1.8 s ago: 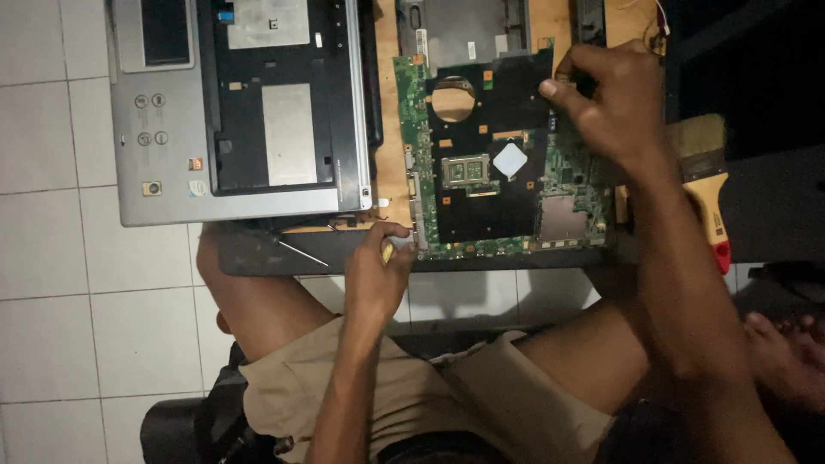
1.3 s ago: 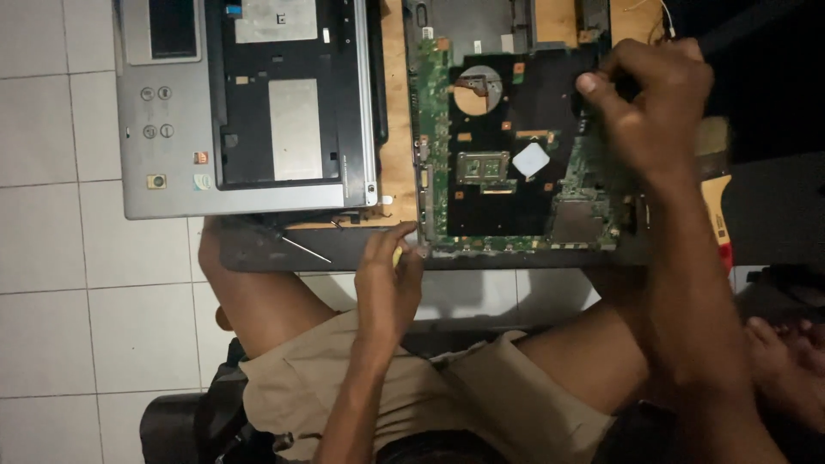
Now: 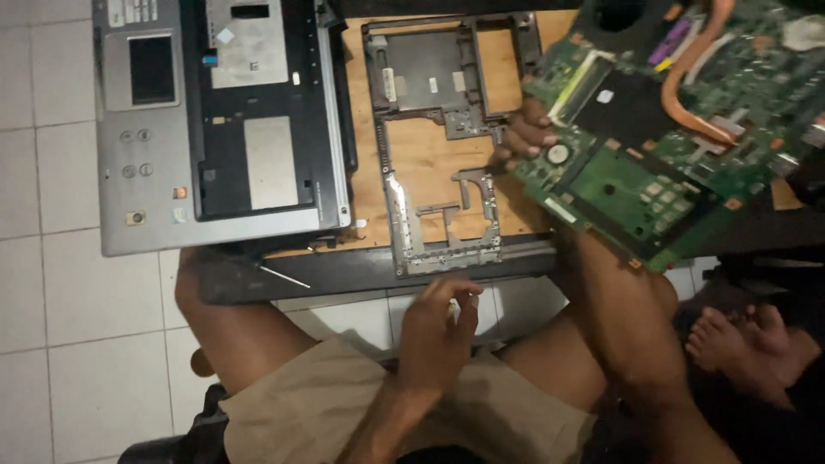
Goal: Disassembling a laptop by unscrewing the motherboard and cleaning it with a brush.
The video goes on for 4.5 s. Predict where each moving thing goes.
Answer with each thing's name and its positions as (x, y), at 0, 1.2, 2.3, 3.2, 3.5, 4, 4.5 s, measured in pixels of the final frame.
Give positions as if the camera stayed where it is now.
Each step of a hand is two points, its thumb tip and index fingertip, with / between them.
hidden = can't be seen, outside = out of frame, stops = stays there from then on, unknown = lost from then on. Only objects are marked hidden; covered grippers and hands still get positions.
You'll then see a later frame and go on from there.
green laptop motherboard: (677, 116) (491, 242) (526, 237) (499, 182) (497, 195) (506, 212) (501, 195)
paintbrush with red-tipped handle: (648, 197) (648, 197) (668, 194) (645, 295) (619, 297) (649, 244) (533, 245)
left hand: (474, 298)/(483, 293) (452, 276)/(447, 243) (494, 260)/(425, 243) (468, 250)/(433, 252) (472, 255)/(456, 232) (479, 263)/(472, 262) (481, 262)/(483, 267)
right hand: (635, 140)/(621, 133) (617, 295)/(617, 288) (672, 231)/(694, 206) (614, 288)/(587, 260) (606, 286)/(592, 242) (625, 203)/(639, 194) (516, 219)/(523, 205)

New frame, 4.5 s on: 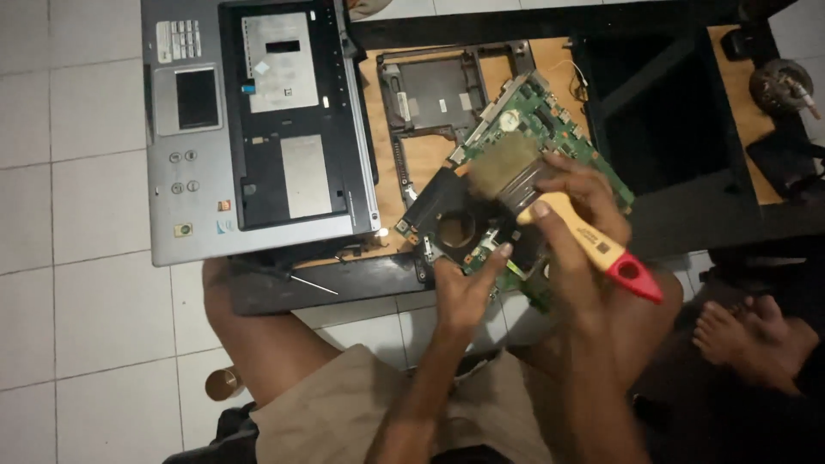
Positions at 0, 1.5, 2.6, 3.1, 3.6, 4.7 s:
green laptop motherboard: (513, 193) (469, 166) (495, 172) (496, 172) (472, 167) (456, 163)
paintbrush with red-tipped handle: (561, 213) (667, 244) (629, 183) (623, 138) (653, 208) (667, 177)
left hand: (498, 255)/(500, 260) (451, 251)/(419, 233) (470, 246)/(419, 210) (477, 247)/(450, 224) (451, 250)/(414, 217) (433, 242)/(398, 246)
right hand: (538, 200)/(543, 190) (614, 225)/(646, 192) (572, 174)/(606, 130) (570, 129)/(586, 82) (593, 195)/(610, 153) (618, 171)/(634, 125)

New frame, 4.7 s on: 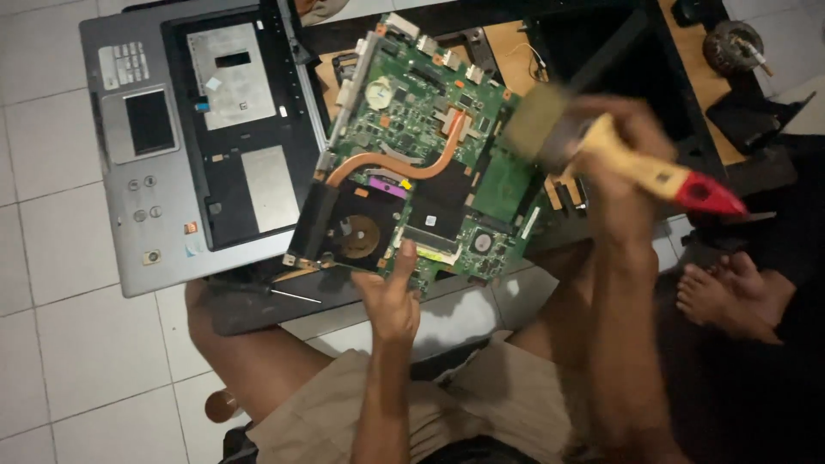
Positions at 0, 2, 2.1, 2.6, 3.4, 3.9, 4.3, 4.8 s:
green laptop motherboard: (423, 161) (463, 170) (464, 172) (453, 162) (454, 160) (460, 159) (467, 169) (464, 173)
paintbrush with red-tipped handle: (616, 155) (562, 108) (544, 133) (652, 144) (650, 246) (637, 221) (569, 237) (582, 195)
left hand: (408, 242)/(377, 249) (457, 241)/(425, 258) (454, 241)/(426, 217) (439, 239)/(416, 212) (434, 238)/(406, 268) (441, 241)/(412, 266) (446, 241)/(439, 231) (457, 245)/(425, 286)
right hand: (575, 153)/(585, 106) (512, 98)/(523, 51) (485, 127)/(487, 82) (592, 137)/(608, 94) (563, 259)/(569, 214) (587, 219)/(599, 178) (529, 224)/(536, 180) (532, 178)/(558, 138)

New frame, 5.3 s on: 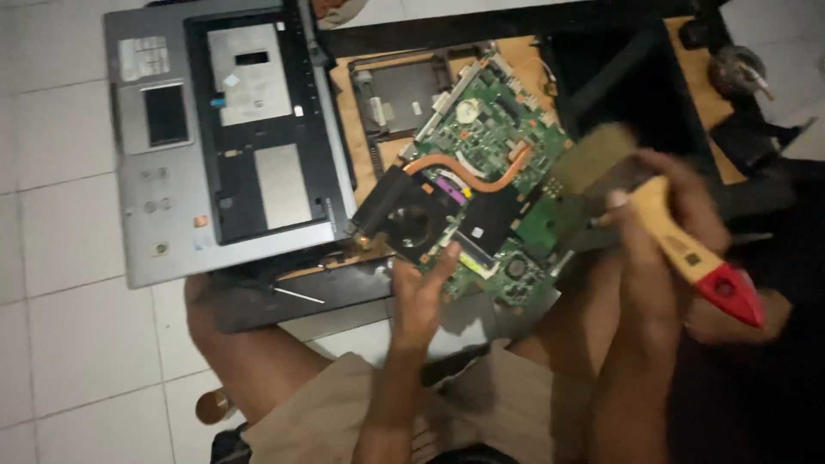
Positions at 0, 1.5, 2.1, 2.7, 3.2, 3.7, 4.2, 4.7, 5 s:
green laptop motherboard: (474, 187) (448, 209) (476, 227) (394, 171) (564, 115) (524, 196) (450, 176) (451, 179) (459, 183)
paintbrush with red-tipped handle: (660, 219) (553, 140) (638, 118) (581, 192) (674, 151) (644, 164) (607, 153) (560, 161) (551, 162)
small yellow screwdriver: hidden hidden hidden hidden hidden hidden (478, 276) (482, 267) (491, 290)
left hand: (449, 259)/(447, 257) (453, 257)/(430, 283) (470, 272)/(457, 262) (403, 259)/(389, 270) (587, 238)/(574, 200) (461, 244)/(455, 228) (473, 259)/(459, 250) (465, 231)/(464, 258) (489, 230)/(518, 251)
right hand: (604, 194)/(637, 157) (520, 134)/(524, 101) (603, 107)/(618, 61) (566, 178)/(541, 173) (658, 155)/(644, 145) (629, 196)/(628, 164) (590, 129)/(590, 143) (546, 162)/(563, 153) (548, 166)/(565, 150)

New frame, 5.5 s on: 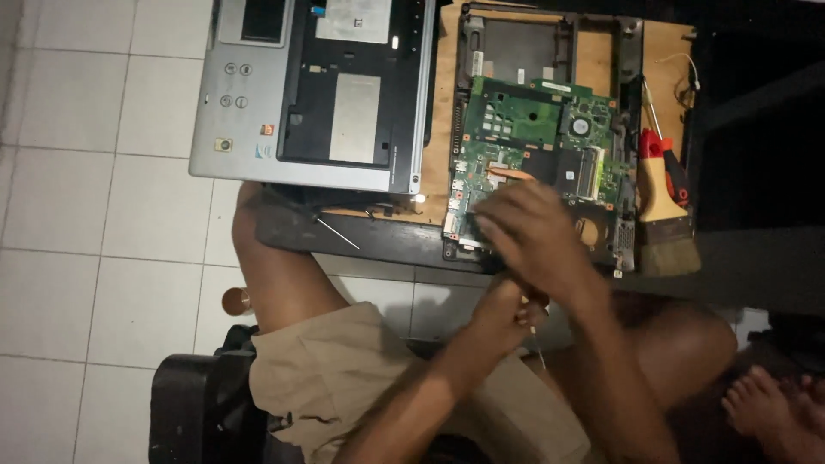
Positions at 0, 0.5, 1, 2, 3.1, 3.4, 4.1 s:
small yellow screwdriver: (532, 333) (526, 335) (502, 324) hidden hidden hidden hidden
metal tweezers: hidden hidden hidden (549, 329) (548, 287) (546, 282) (552, 283)
left hand: (539, 269)/(542, 278) (542, 268)/(542, 279) (547, 271)/(555, 277) (520, 288)/(531, 310) (498, 249)/(504, 234) (489, 247)/(505, 234) (496, 249)/(503, 234)
right hand: (484, 217)/(479, 208) (428, 210)/(439, 194) (429, 219)/(430, 201) (583, 346)/(591, 334) (517, 260)/(518, 259) (514, 256)/(515, 259) (522, 259)/(522, 260)

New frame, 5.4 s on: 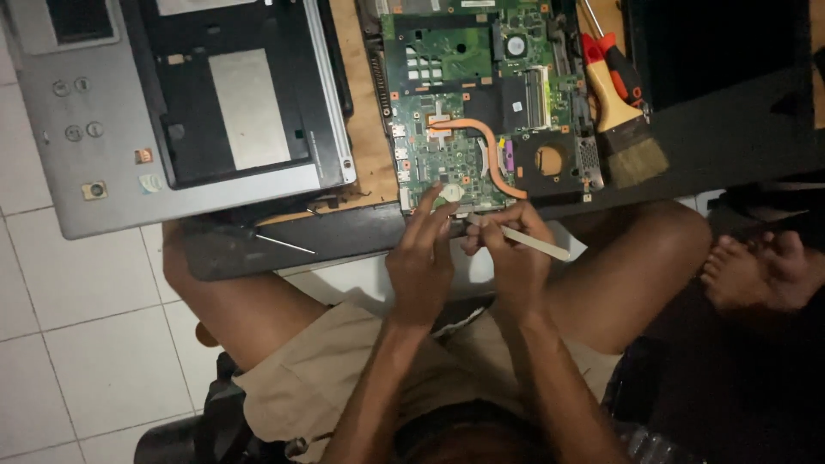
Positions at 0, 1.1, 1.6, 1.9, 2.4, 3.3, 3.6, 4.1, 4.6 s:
metal tweezers: (526, 240) (522, 238) (520, 237) (523, 238) (521, 237) (513, 241) (517, 242) (509, 237) (516, 239)
left hand: (446, 217)/(462, 202) (447, 218)/(456, 200) (446, 219)/(456, 200) (445, 221)/(455, 202) (444, 220)/(455, 202) (428, 228)/(418, 198) (430, 225)/(417, 197) (427, 224)/(416, 198) (420, 223)/(414, 198)

